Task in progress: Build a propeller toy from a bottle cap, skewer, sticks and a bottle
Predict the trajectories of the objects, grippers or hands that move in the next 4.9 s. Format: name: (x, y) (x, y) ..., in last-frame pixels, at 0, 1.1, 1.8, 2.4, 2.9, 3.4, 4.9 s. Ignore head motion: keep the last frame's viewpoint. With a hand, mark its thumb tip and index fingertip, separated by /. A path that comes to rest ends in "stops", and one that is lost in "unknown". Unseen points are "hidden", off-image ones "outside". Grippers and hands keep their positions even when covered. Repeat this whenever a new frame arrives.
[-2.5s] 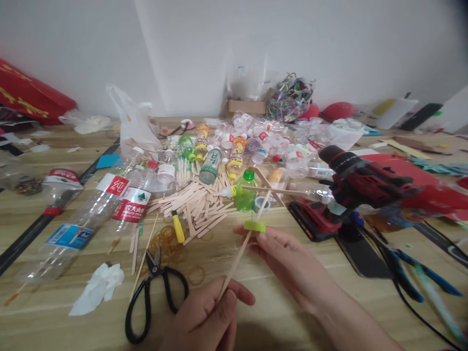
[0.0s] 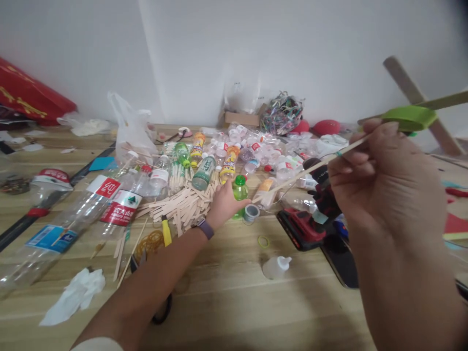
skewer propeller with green cap and crossed sticks: (380, 131) (244, 214) (206, 264) (205, 265) (202, 269) (207, 261) (195, 258)
green plastic bottle without cap: (238, 197) (199, 315) outside outside outside outside (185, 336)
left hand: (250, 201)/(235, 177) (220, 312)/(212, 246) (216, 282)/(219, 295) (212, 281)/(213, 292) (209, 272)/(210, 284) (212, 260)/(215, 269) (202, 256)/(201, 263)
right hand: (364, 128)/(380, 127) (243, 203)/(246, 197) (205, 246)/(215, 251) (206, 251)/(209, 255) (204, 259)/(206, 266) (210, 255)/(212, 264) (213, 257)/(218, 269)

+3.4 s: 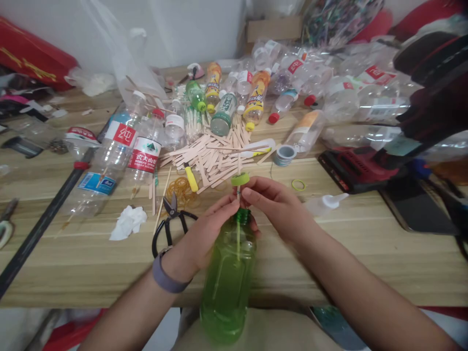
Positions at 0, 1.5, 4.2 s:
skewer propeller with green cap and crossed sticks: (239, 192) (226, 198) (170, 171)
green plastic bottle without cap: (230, 276) (219, 257) (130, 205)
left hand: (242, 198)/(246, 206) (230, 195)/(230, 202) (259, 272)/(256, 230)
right hand: (240, 190)/(243, 200) (242, 196)/(249, 207) (254, 275)/(260, 291)

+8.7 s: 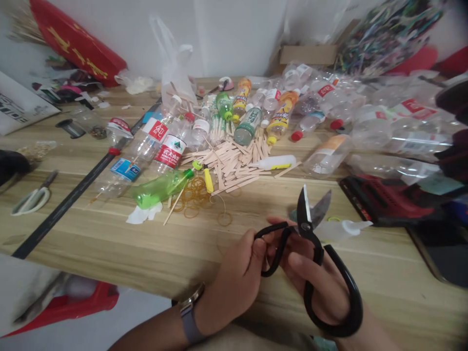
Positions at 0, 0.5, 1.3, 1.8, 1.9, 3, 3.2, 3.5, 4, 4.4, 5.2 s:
skewer propeller with green cap and crossed sticks: (195, 169) (195, 169) (195, 169) (195, 169) (195, 169) (195, 169) (195, 168) (218, 167) (293, 177) (314, 165) (283, 179)
green plastic bottle without cap: (162, 188) (162, 188) (162, 188) (162, 188) (162, 188) (159, 186) (161, 185) (196, 189) (222, 227) (198, 250) (210, 247)
black scissors: (310, 252) (323, 305) (301, 284) (292, 276) (297, 268) (266, 222) stops
piece of thin wire: (265, 235) (259, 239) (261, 241) (258, 245) (263, 252) (244, 238) (247, 231) (243, 201) hidden hidden hidden
left hand: (262, 236)/(267, 255) (245, 254)/(247, 257) (250, 252)/(253, 260) (250, 251)/(254, 260) (251, 251)/(255, 262) (191, 191)/(187, 171) (180, 186)/(182, 168) (200, 193)/(201, 169) (223, 234)/(234, 198) (197, 255)/(213, 220) (208, 255)/(222, 218)
right hand: (289, 249)/(277, 225) (305, 295)/(291, 297) (265, 276)/(269, 289) (263, 268)/(266, 282) (268, 257)/(269, 265) (252, 233)/(247, 249) (256, 227)/(249, 239) (249, 205)/(241, 203) (285, 171)/(271, 180) (302, 143)/(297, 159) (269, 200)/(258, 199)

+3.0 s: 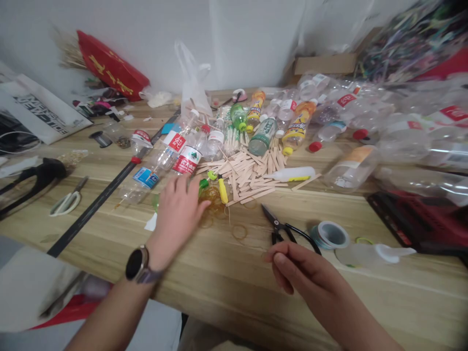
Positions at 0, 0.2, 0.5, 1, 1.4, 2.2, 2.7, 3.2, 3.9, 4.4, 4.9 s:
skewer propeller with green cap and crossed sticks: (209, 178) (210, 178) (233, 178) (315, 194) (338, 180) (302, 193) stops
green plastic bottle without cap: (175, 195) (177, 193) (211, 199) (237, 241) (212, 263) (224, 260) (232, 265) (232, 262) (236, 272) (232, 287) (243, 279)
piece of thin wire: (262, 255) (265, 249) (260, 216) hidden hidden hidden (269, 250) (279, 248) (273, 246) (270, 247) hidden
left hand: (206, 202)/(203, 182) (195, 196)/(198, 178) (216, 204)/(217, 180) (240, 249)/(251, 212) (212, 269)/(228, 233) (223, 270)/(237, 232) (232, 283)/(248, 237) (234, 283)/(250, 237) (238, 298)/(261, 238) (251, 313)/(264, 243) (266, 324)/(269, 242)
right hand: (271, 251)/(265, 268) (276, 245)/(267, 257) (267, 221)/(257, 217) (308, 189)/(290, 195) (324, 158)/(318, 173) (288, 216)/(276, 214) (286, 253)/(272, 251) (310, 251)/(287, 257) (300, 250)/(282, 250) (290, 250)/(278, 259) (293, 272)/(293, 290)

